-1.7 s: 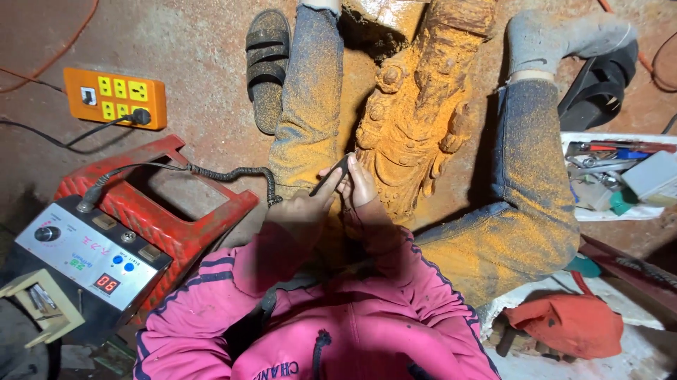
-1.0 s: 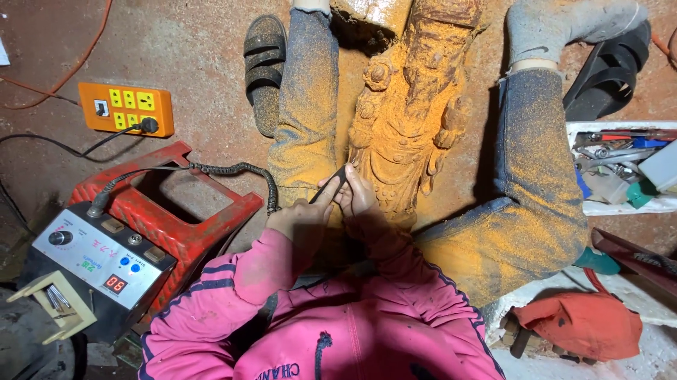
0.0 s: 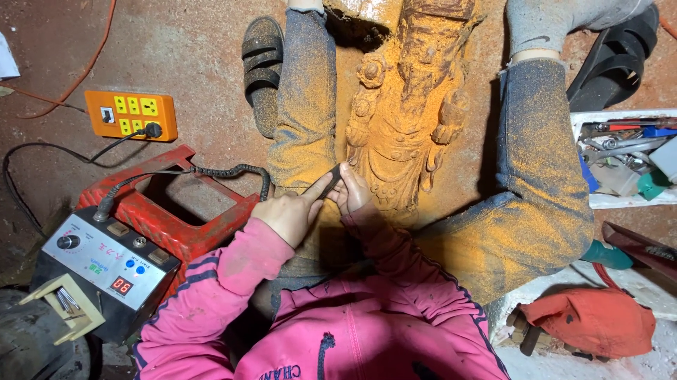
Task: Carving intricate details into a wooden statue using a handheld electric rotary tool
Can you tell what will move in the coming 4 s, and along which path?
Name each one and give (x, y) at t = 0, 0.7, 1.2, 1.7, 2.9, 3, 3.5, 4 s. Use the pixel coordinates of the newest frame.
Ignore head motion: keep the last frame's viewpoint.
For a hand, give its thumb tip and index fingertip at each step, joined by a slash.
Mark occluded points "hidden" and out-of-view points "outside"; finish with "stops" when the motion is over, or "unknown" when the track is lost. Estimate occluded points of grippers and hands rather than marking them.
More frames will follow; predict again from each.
black handheld rotary carving tool: (326, 183) (319, 171) (321, 172) (340, 214) (408, 212) (409, 212) (413, 211) (404, 223)
left hand: (319, 204)/(331, 173) (303, 186)/(320, 162) (306, 186)/(322, 162) (338, 240)/(332, 203) (418, 215)/(417, 204) (417, 214)/(416, 204) (419, 215)/(415, 201) (410, 225)/(407, 212)
right hand: (346, 163)/(336, 173) (341, 154)/(327, 162) (343, 156)/(327, 162) (347, 192)/(349, 211) (380, 161)/(391, 185) (381, 161)/(392, 183) (386, 160)/(397, 182) (377, 173)/(388, 196)

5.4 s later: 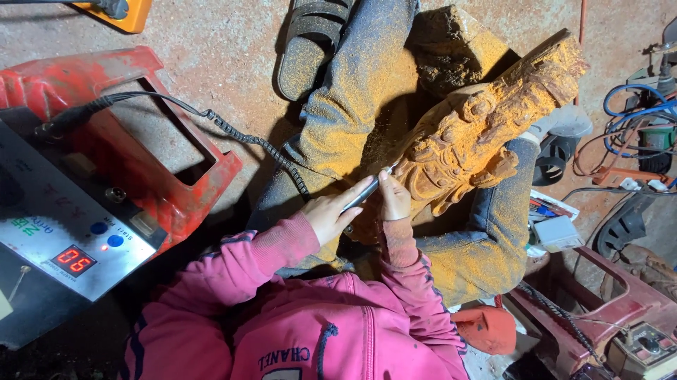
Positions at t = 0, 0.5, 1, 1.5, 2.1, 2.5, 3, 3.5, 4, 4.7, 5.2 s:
black handheld rotary carving tool: (361, 195) (362, 203) (369, 201) (364, 192) (364, 192) (364, 227) (379, 228) (381, 228) (381, 226) (385, 218) (386, 216)
left hand: (357, 209)/(368, 178) (359, 217)/(366, 188) (364, 217)/(371, 185) (361, 210)/(366, 178) (362, 210)/(372, 176) (366, 233)/(363, 213) (381, 233)/(375, 215) (384, 232)/(374, 212) (383, 229)/(382, 218) (386, 221)/(386, 217) (387, 218)/(387, 213)
right hand: (386, 174)/(379, 180) (379, 182)/(373, 197) (385, 177)/(375, 189) (382, 173)/(372, 178) (381, 172)/(370, 180) (374, 187)/(379, 206) (381, 188)/(388, 204) (385, 185)/(392, 201) (388, 182)/(393, 202) (399, 172)/(397, 194) (403, 169)/(399, 191)

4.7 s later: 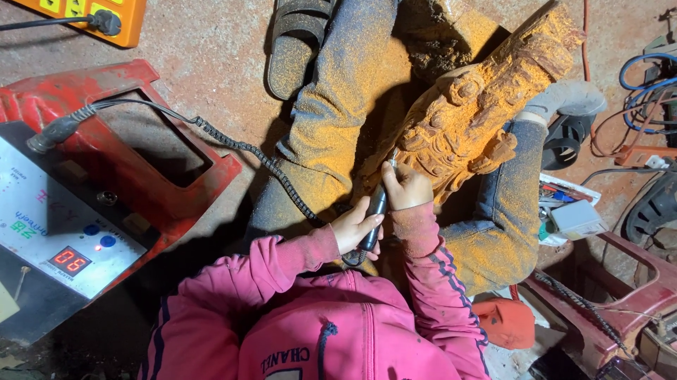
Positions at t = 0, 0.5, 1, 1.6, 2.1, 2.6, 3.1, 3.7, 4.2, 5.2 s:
black handheld rotary carving tool: (376, 211) (376, 209) (375, 208) (371, 207) (356, 190) (339, 155) (334, 157) (339, 165) (361, 197) (337, 213)
left hand: (378, 214)/(378, 211) (378, 211)/(379, 207) (379, 210)/(379, 206) (372, 209)/(372, 206) (354, 204)/(351, 191) (332, 171)/(345, 143) (328, 173)/(344, 143) (337, 188)/(348, 158) (388, 215)/(375, 178) (343, 234)/(341, 201)
right hand: (385, 164)/(386, 186) (390, 160)/(388, 183) (386, 159)/(389, 183) (385, 160)/(387, 182) (374, 162)/(373, 182) (359, 144)/(345, 148) (353, 149)/(338, 151) (351, 155)/(336, 159) (364, 161)/(357, 179) (351, 185)/(339, 194)

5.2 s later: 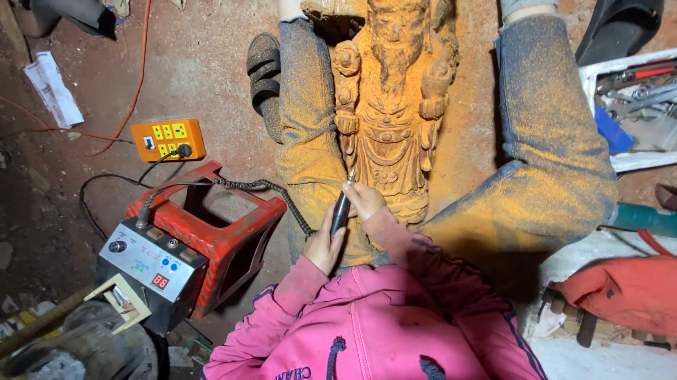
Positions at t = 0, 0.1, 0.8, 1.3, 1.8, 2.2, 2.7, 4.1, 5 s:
black handheld rotary carving tool: (340, 213) (339, 211) (330, 211) (335, 242) (335, 250) (337, 250) (343, 241) (350, 231) (361, 229)
left hand: (344, 230)/(333, 202) (342, 226)/(333, 198) (329, 228)/(323, 201) (333, 262)/(333, 234) (329, 270)/(332, 242) (332, 269)/(333, 242) (339, 259)/(337, 231) (348, 251)/(343, 224) (360, 251)/(351, 220)
right hand: (346, 184)/(346, 197) (346, 184)/(344, 191) (339, 191)/(337, 196) (350, 218)/(350, 229) (352, 230)/(357, 239) (352, 229)/(356, 239) (354, 218)/(356, 228) (357, 202)/(362, 221) (361, 199)/(367, 216)

